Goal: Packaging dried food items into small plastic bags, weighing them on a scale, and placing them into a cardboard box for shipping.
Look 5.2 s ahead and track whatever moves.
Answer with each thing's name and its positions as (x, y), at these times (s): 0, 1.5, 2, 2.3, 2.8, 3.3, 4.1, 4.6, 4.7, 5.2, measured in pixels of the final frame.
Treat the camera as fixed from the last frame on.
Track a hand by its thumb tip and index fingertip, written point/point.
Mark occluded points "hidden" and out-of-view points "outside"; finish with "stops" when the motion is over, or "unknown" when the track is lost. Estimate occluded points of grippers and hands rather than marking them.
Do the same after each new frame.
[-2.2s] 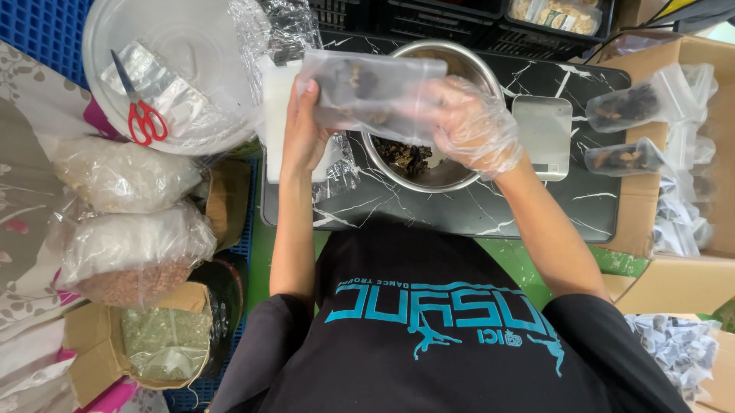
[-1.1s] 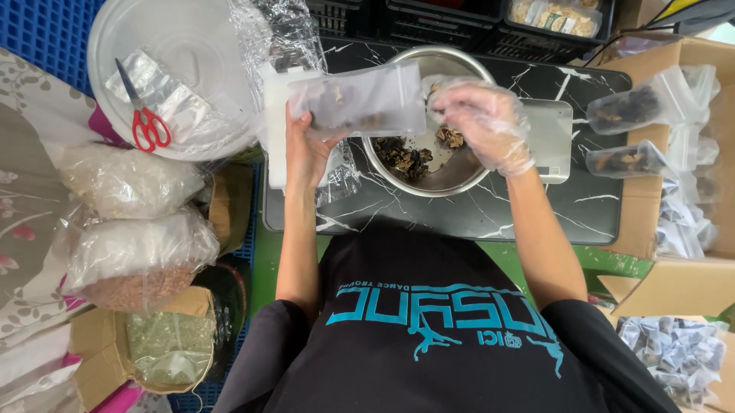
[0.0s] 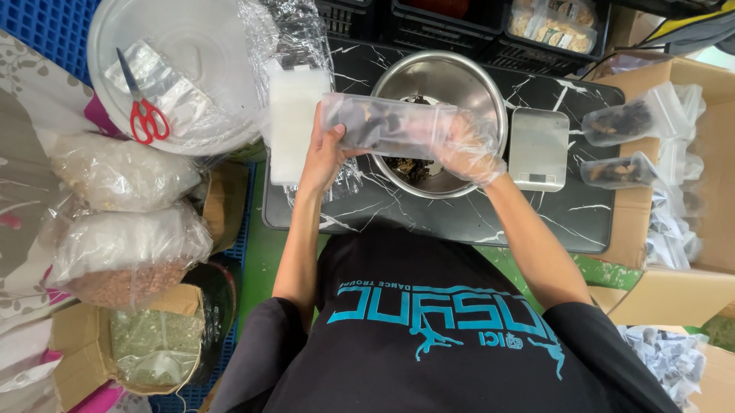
translucent zip pouch of dried food: (384, 126) (346, 116) (366, 123) (371, 122) (378, 131) (375, 119) (513, 105) (575, 134) (580, 133) (573, 140)
left hand: (341, 127)/(335, 93) (296, 126)/(295, 107) (319, 124)/(311, 104) (321, 123)/(319, 102) (337, 126)/(333, 100) (330, 115)/(333, 97) (412, 114)/(410, 92) (471, 143)/(468, 128) (470, 144)/(466, 131) (438, 135)/(444, 128)
right hand: (417, 134)/(402, 123) (414, 92)/(417, 83) (424, 114)/(434, 99) (413, 130)/(428, 104) (409, 124)/(420, 117) (421, 129)/(413, 90) (567, 104)/(575, 100) (602, 116)/(609, 111) (604, 115)/(611, 107) (629, 120)/(632, 123)

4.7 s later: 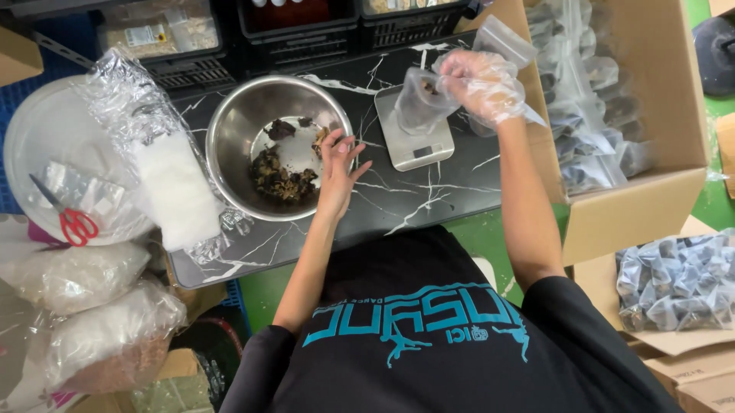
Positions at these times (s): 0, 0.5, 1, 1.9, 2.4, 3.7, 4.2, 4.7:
translucent zip pouch of dried food: (423, 102) (420, 111) (412, 104) (389, 109) stops
tan and black dried mushroom clump: hidden hidden hidden (260, 152) (260, 152) (259, 143) (259, 133) hidden
left hand: (341, 148)/(341, 134) (307, 152)/(316, 141) (284, 154)/(301, 146) (178, 200)/(196, 187) (180, 192)/(198, 180) (243, 161)/(237, 147) (265, 146)/(243, 121) (286, 167)/(276, 139)
right hand: (431, 78)/(434, 67) (461, 70)/(468, 72) (415, 70)/(427, 93) (260, 132)/(271, 119) (307, 130)/(309, 116) (264, 148)/(257, 132) (276, 142)/(267, 124) (319, 170)/(320, 151)

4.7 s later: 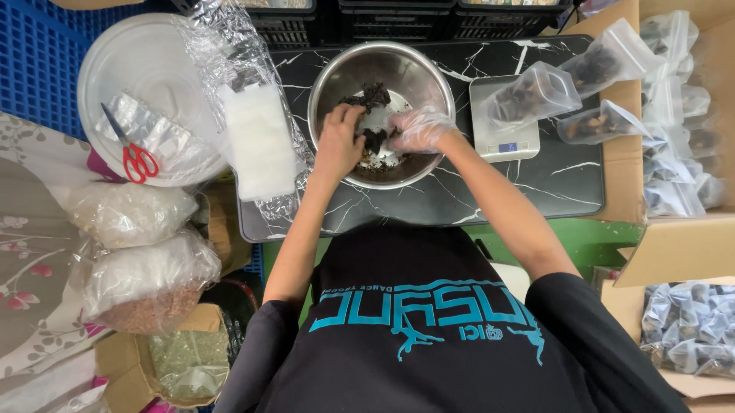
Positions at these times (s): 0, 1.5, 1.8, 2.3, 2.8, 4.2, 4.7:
translucent zip pouch of dried food: (532, 96) (532, 96) (532, 96) (532, 96) (532, 96) (550, 155) (544, 178)
tan and black dried mushroom clump: hidden (385, 100) (387, 105) (390, 112) (393, 119) hidden hidden
left hand: (363, 140)/(362, 109) (399, 79)/(392, 94) (403, 89)/(403, 94) (412, 117)/(402, 122) (319, 108)/(348, 113) (517, 113)/(528, 122) (514, 118)/(561, 143)
right hand: (393, 149)/(395, 130) (406, 101)/(399, 98) (406, 95)/(396, 94) (387, 112)/(385, 117) (412, 101)/(401, 108) (560, 111)/(555, 101) (549, 120)/(547, 112)

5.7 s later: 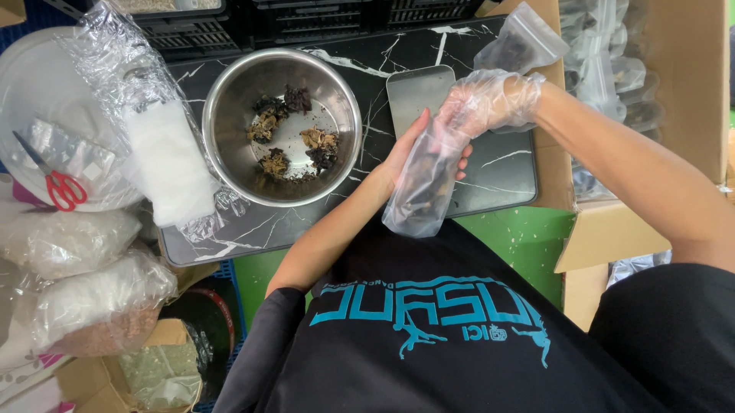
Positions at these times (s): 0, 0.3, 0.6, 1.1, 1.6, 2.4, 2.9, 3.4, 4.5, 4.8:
translucent zip pouch of dried food: (426, 178) (430, 179) (433, 177) (433, 100) (433, 94) stops
left hand: (423, 107)/(470, 128) (435, 112)/(473, 131) (442, 180)/(442, 152) (444, 127)/(439, 73) (440, 126)/(423, 64) (400, 118)/(381, 67) (342, 80)/(347, 90) (221, 103)/(246, 112) (237, 93)/(238, 95) (263, 125)/(252, 104)
right hand: (451, 145)/(450, 143) (443, 158)/(458, 129) (446, 141)/(455, 139) (493, 70)/(448, 65) (523, 61)/(486, 51) (543, 60)/(530, 57) (508, 62)/(514, 93) (306, 137)/(321, 123) (279, 118)/(281, 118) (306, 154)/(298, 143)

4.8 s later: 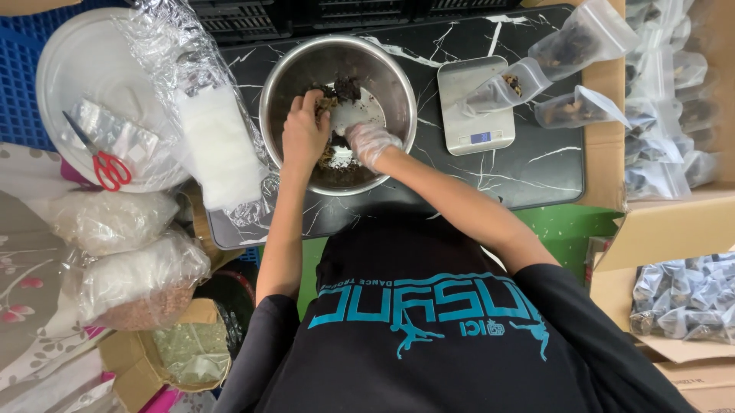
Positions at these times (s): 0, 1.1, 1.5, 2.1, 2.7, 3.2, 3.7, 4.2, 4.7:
translucent zip pouch of dried food: (505, 89) (505, 89) (505, 89) (505, 89) (484, 84) (487, 85) (478, 86) (496, 116) (503, 134)
left hand: (326, 115)/(318, 93) (378, 120)/(375, 105) (358, 124)/(356, 114) (358, 108)/(359, 96) (499, 72)/(507, 52) (428, 60)/(430, 75) (481, 112)/(476, 53) (498, 114)/(497, 94) (508, 136)/(511, 110)
right hand: (361, 146)/(354, 135) (398, 116)/(402, 99) (364, 103)/(356, 114) (363, 137)/(360, 116) (467, 147)/(466, 138) (606, 112)/(582, 130) (519, 108)/(521, 72) (544, 115)/(533, 84) (548, 132)/(551, 112)

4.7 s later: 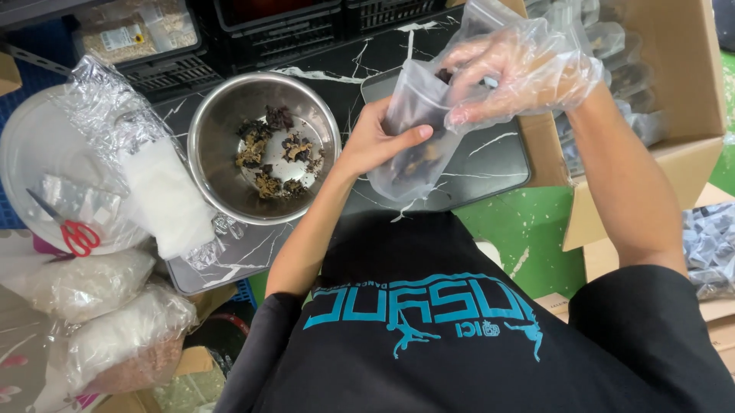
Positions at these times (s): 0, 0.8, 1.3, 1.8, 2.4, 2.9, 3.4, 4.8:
translucent zip pouch of dried food: (416, 135) (426, 144) (429, 187) (430, 187) (435, 181) (442, 185) (438, 183) (416, 147)
left hand: (426, 135)/(427, 108) (428, 146)/(430, 117) (419, 159)/(452, 144) (436, 175)/(456, 126) (446, 169)/(447, 117) (455, 159)/(461, 118) (448, 151)/(459, 118) (435, 159)/(422, 115)
right hand: (454, 125)/(456, 105) (462, 110)/(448, 86) (468, 108)/(458, 99) (492, 104)/(474, 96) (493, 123)/(472, 133) (488, 147)/(477, 153) (493, 146)/(467, 149) (437, 163)/(426, 123)

